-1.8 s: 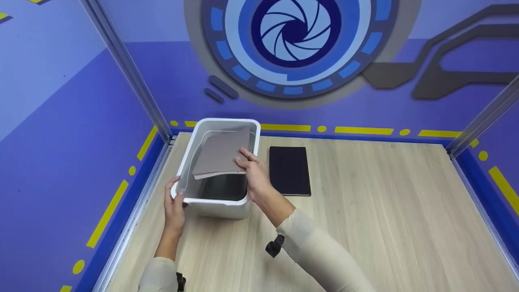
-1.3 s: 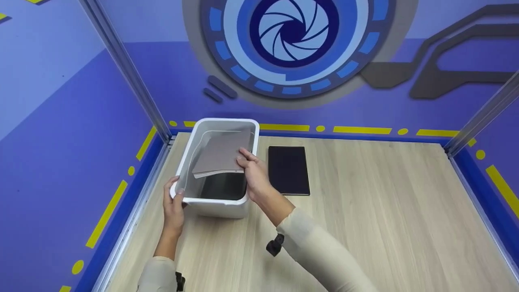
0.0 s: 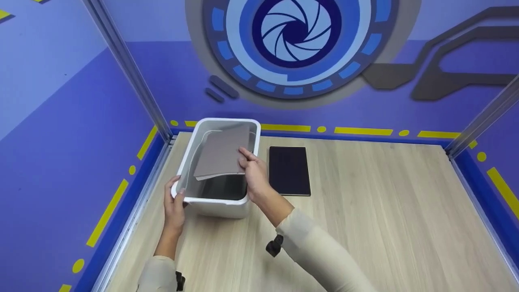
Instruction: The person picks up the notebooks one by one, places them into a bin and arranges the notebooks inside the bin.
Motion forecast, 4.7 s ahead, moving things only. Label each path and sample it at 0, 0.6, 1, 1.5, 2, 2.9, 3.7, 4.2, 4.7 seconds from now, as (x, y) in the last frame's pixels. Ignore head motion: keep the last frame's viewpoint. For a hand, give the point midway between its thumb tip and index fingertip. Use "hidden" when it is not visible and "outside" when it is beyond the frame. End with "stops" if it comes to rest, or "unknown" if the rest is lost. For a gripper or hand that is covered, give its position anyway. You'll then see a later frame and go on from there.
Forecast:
gray-brown notebook: (222, 152) (224, 150) (224, 149) (225, 150) (224, 151) (228, 177) stops
right hand: (242, 155) (242, 156) (242, 157) (241, 157) (241, 157) (246, 155) (276, 168) (301, 178) (310, 182)

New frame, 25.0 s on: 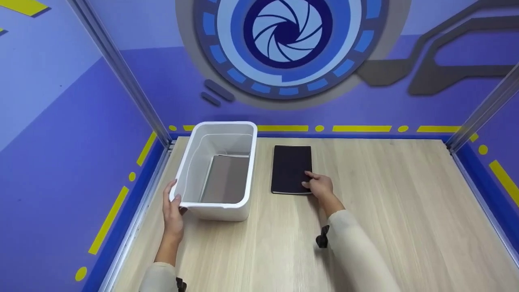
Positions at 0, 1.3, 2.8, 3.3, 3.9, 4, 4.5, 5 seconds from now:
black notebook: (292, 170) (295, 168) (297, 156) (293, 149) (286, 138) (284, 136) (277, 134) (269, 135)
right hand: (308, 179) (314, 175) (318, 163) (315, 157) (309, 149) (309, 148) (302, 144) (294, 145)

